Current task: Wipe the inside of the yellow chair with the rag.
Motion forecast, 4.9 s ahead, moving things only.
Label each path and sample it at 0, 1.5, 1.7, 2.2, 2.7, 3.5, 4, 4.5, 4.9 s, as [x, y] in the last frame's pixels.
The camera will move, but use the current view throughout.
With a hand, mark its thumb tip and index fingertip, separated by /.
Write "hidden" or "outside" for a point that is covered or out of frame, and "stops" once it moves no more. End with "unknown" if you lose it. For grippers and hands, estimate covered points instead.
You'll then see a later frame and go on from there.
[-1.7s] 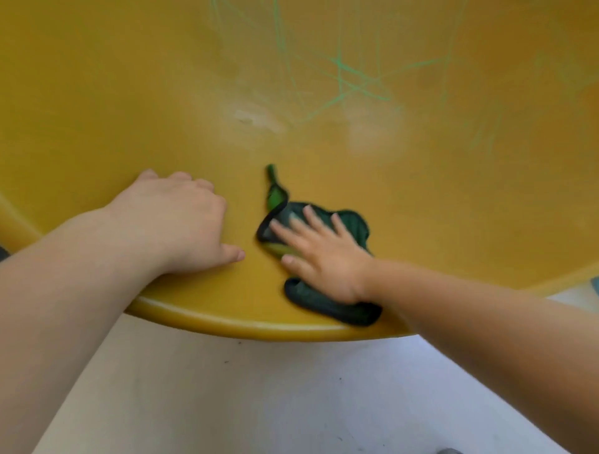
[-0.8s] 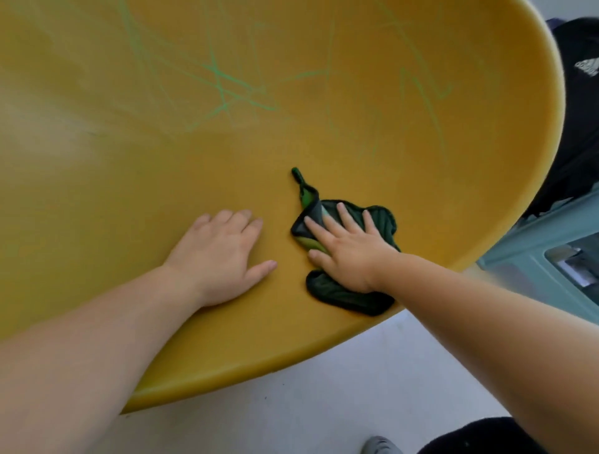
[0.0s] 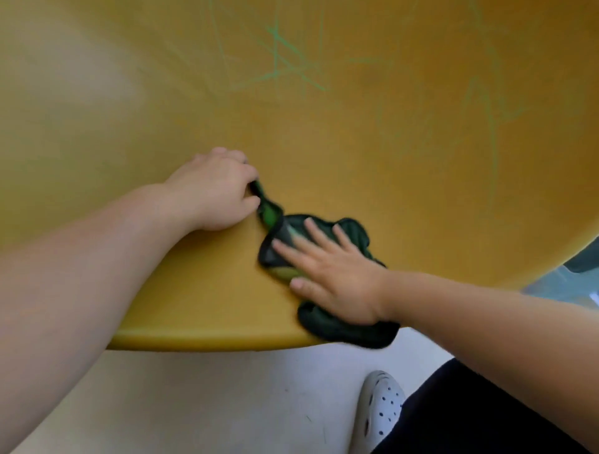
dark green rag: [324, 273] [358, 284] [419, 269] [464, 224] [564, 104] [542, 58] [455, 153] [396, 152] [465, 106]
left hand: [260, 197]/[254, 180] [285, 250]/[271, 222] [338, 234]/[314, 203] [381, 233]/[352, 191] [386, 231]/[356, 189] [388, 227]/[342, 181] [387, 227]/[342, 181] [388, 228]/[343, 180] [349, 202]/[315, 155]
right hand: [290, 276]/[275, 237] [316, 287]/[313, 247] [386, 273]/[370, 240] [428, 227]/[417, 191] [508, 134]/[502, 93] [489, 81]/[495, 39] [419, 158]/[414, 128] [365, 150]/[371, 121] [427, 115]/[431, 78]

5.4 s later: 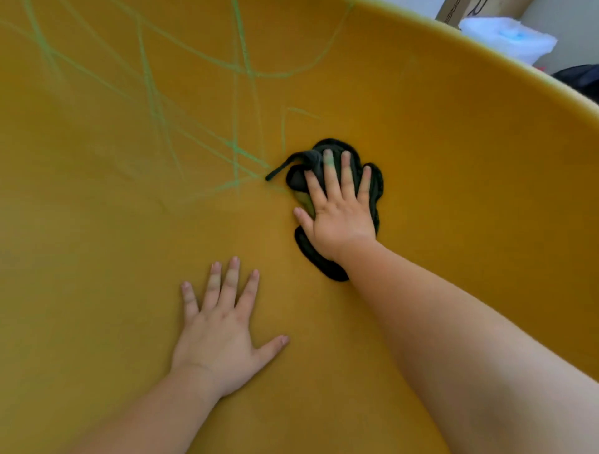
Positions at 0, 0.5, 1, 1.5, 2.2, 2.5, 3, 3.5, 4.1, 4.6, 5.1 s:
dark green rag: [335, 201] [438, 128] [321, 245] [354, 226] [357, 374] [343, 370] [349, 284] [234, 287] [281, 229] [374, 224] [232, 241]
left hand: [290, 331]/[254, 264] [288, 332]/[253, 266] [287, 333]/[252, 266] [287, 331]/[252, 264] [209, 297]/[194, 240] [171, 308]/[166, 240] [166, 312]/[155, 256] [171, 316]/[153, 256] [171, 314]/[152, 255] [173, 308]/[155, 243] [165, 301]/[139, 245]
right hand: [297, 204]/[313, 165] [396, 144]/[404, 102] [289, 251]/[285, 217] [320, 227]/[330, 193] [309, 361]/[323, 312] [303, 352]/[329, 307] [307, 266]/[337, 238] [190, 295]/[202, 256] [240, 223]/[265, 195] [324, 229]/[354, 203] [188, 249]/[203, 213]

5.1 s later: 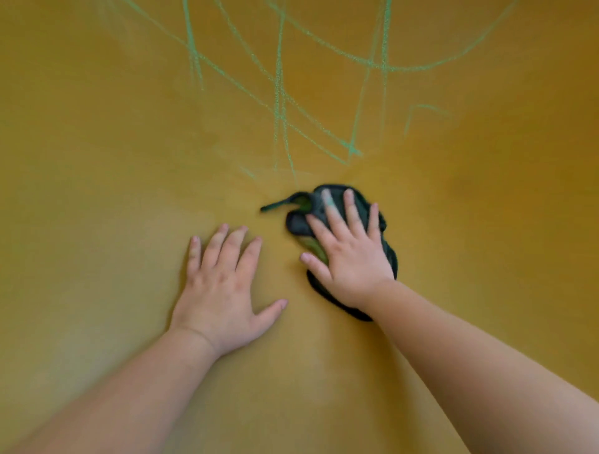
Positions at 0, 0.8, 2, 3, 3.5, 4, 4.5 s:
dark green rag: [343, 245] [461, 96] [479, 174] [470, 84] [552, 85] [405, 189] [438, 27]
left hand: [285, 304]/[255, 245] [322, 255]/[303, 193] [319, 259]/[300, 200] [316, 264]/[298, 205] stops
right hand: [302, 252]/[310, 214] [401, 130]/[421, 77] [444, 168]/[468, 142] [393, 108]/[441, 31] [468, 96]/[524, 26] [361, 207]/[372, 163] [375, 53]/outside

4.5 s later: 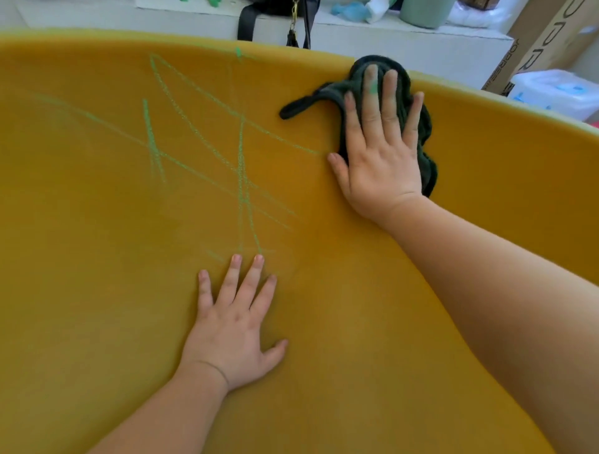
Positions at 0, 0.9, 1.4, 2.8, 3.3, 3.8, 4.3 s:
dark green rag: [384, 131] [356, 130] [284, 265] [270, 318] [353, 290] [327, 397] [183, 346]
left hand: [285, 344]/[266, 283] [231, 339]/[149, 267] [231, 339]/[150, 270] [234, 341]/[156, 268] [229, 345]/[162, 272] outside/[73, 357] outside/[62, 362]
right hand: [330, 148]/[352, 89] [305, 136]/[308, 80] [274, 289]/[251, 253] [251, 342]/[236, 305] [316, 289]/[341, 251] [302, 404]/[288, 357] [145, 355]/[155, 303]

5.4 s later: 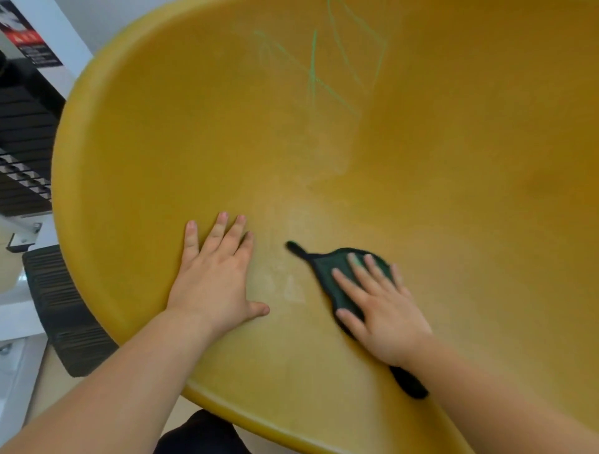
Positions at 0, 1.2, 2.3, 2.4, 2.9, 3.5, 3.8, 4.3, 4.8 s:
dark green rag: [362, 301] [384, 241] [363, 261] [364, 226] [246, 203] [316, 199] [263, 302] [356, 114] [321, 58]
left hand: [277, 300]/[250, 221] [184, 155]/[151, 14] [182, 201]/[158, 66] [180, 206]/[152, 68] [181, 212]/[169, 119] [180, 215]/[172, 135] [182, 215]/[170, 142] [174, 230]/[149, 184] [177, 226]/[127, 184]
right hand: [340, 307]/[337, 267] [347, 233]/[373, 202] [327, 244]/[356, 213] [335, 207]/[361, 183] [202, 224]/[208, 172] [268, 195]/[297, 163] [224, 344]/[218, 283] [316, 95]/[357, 69] [279, 60]/outside

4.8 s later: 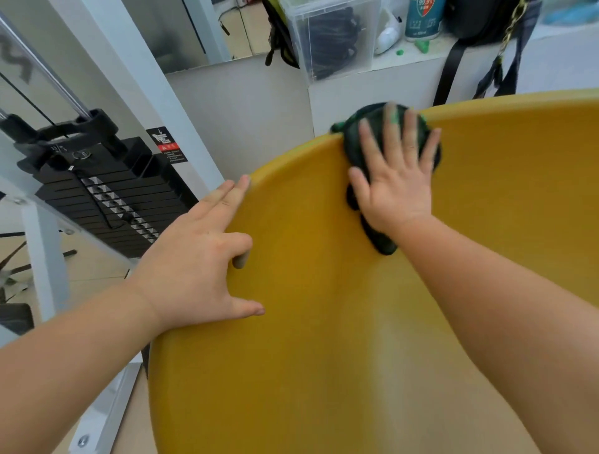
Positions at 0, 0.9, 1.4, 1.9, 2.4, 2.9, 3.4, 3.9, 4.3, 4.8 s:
dark green rag: [388, 164] [447, 144] [278, 207] [279, 198] [293, 195] [378, 165] [573, 139] [509, 150] outside outside
left hand: [265, 316]/[233, 280] [245, 256]/[218, 214] [213, 239]/[187, 196] [152, 213]/[148, 195] [212, 245]/[175, 200] [330, 213]/[286, 129] [347, 209]/[291, 131] [469, 189]/[455, 90] [578, 177]/[565, 70] outside
right hand: [351, 166]/[361, 122] [406, 112]/[402, 116] [235, 188]/[238, 185] [204, 194]/[213, 204] [249, 167]/[260, 168] [338, 139]/[340, 121] [528, 110]/[545, 95] [484, 131]/[485, 89] outside outside

